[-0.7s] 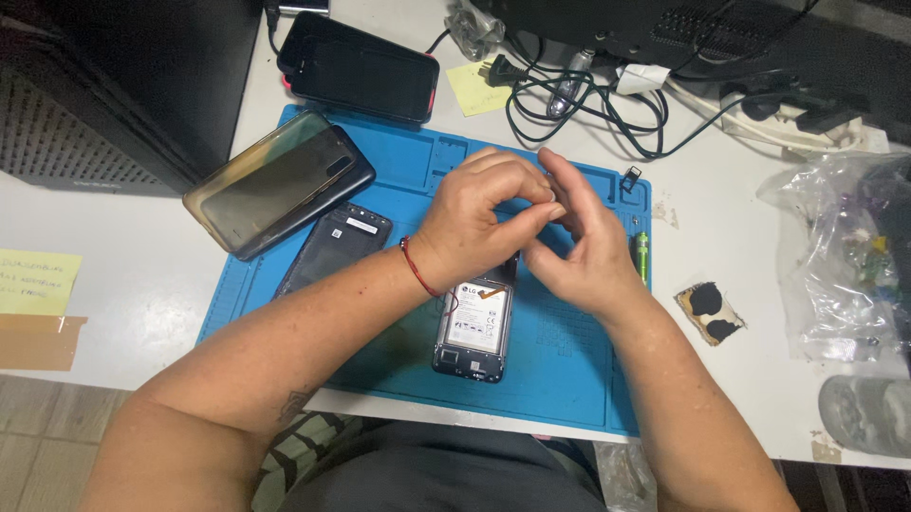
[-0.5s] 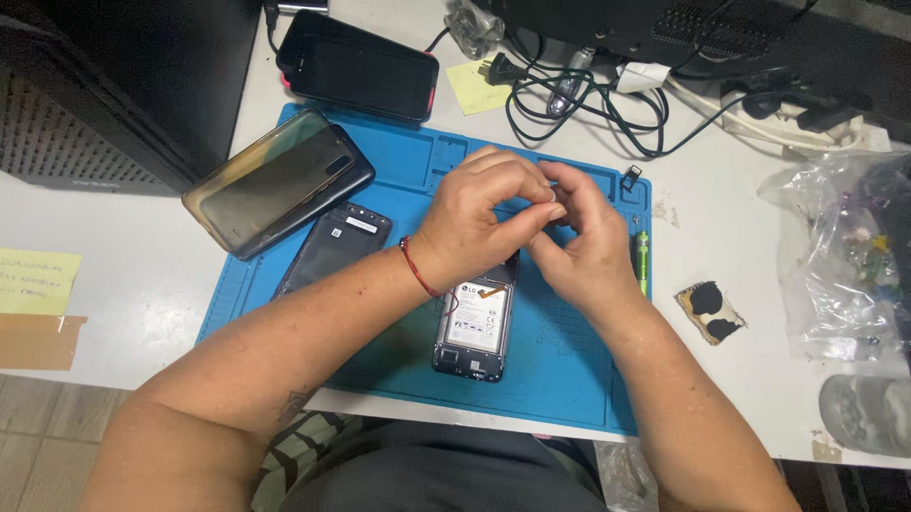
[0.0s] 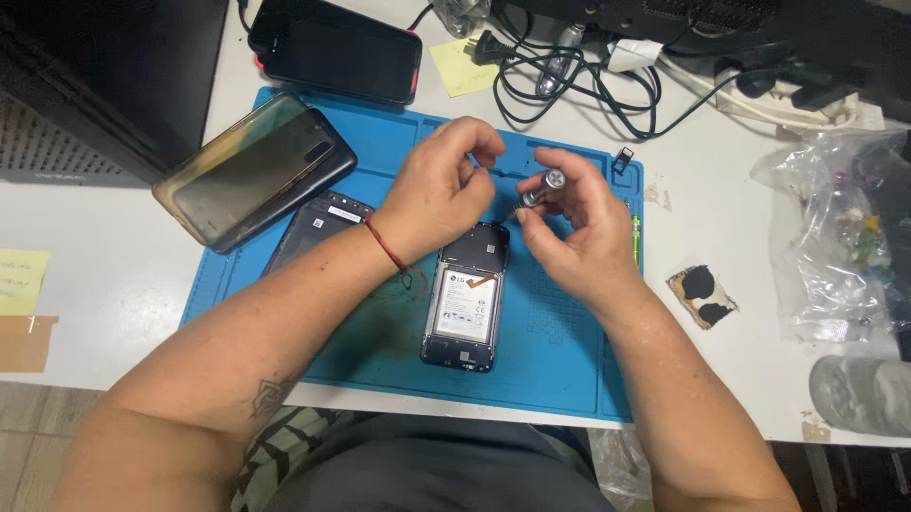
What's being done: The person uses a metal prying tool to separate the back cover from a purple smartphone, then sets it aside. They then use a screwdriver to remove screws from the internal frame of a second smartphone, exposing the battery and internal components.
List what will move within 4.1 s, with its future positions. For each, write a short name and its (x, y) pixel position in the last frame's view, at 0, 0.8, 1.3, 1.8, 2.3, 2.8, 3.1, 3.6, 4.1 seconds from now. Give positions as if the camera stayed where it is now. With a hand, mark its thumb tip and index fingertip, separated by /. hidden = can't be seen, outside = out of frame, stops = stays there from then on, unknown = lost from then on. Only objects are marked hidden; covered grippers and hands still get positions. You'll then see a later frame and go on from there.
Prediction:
silver precision screwdriver: (537, 192) (560, 186) (521, 199) (514, 199) (501, 184) hidden hidden hidden hidden
left hand: (479, 171)/(499, 151) (494, 209)/(495, 205) (466, 202)/(467, 205) (463, 213)/(464, 218) (523, 198)/(529, 159) (538, 199)/(541, 189) (530, 181)/(533, 178) (526, 172)/(529, 169) (520, 168)/(524, 162)
right hand: (522, 214)/(540, 152) (542, 201)/(570, 151) (505, 212)/(524, 169) (502, 212)/(516, 170) (490, 205)/(492, 195) (492, 209)/(505, 189) (495, 213)/(500, 170) (487, 208)/(509, 157) (490, 209)/(511, 151)

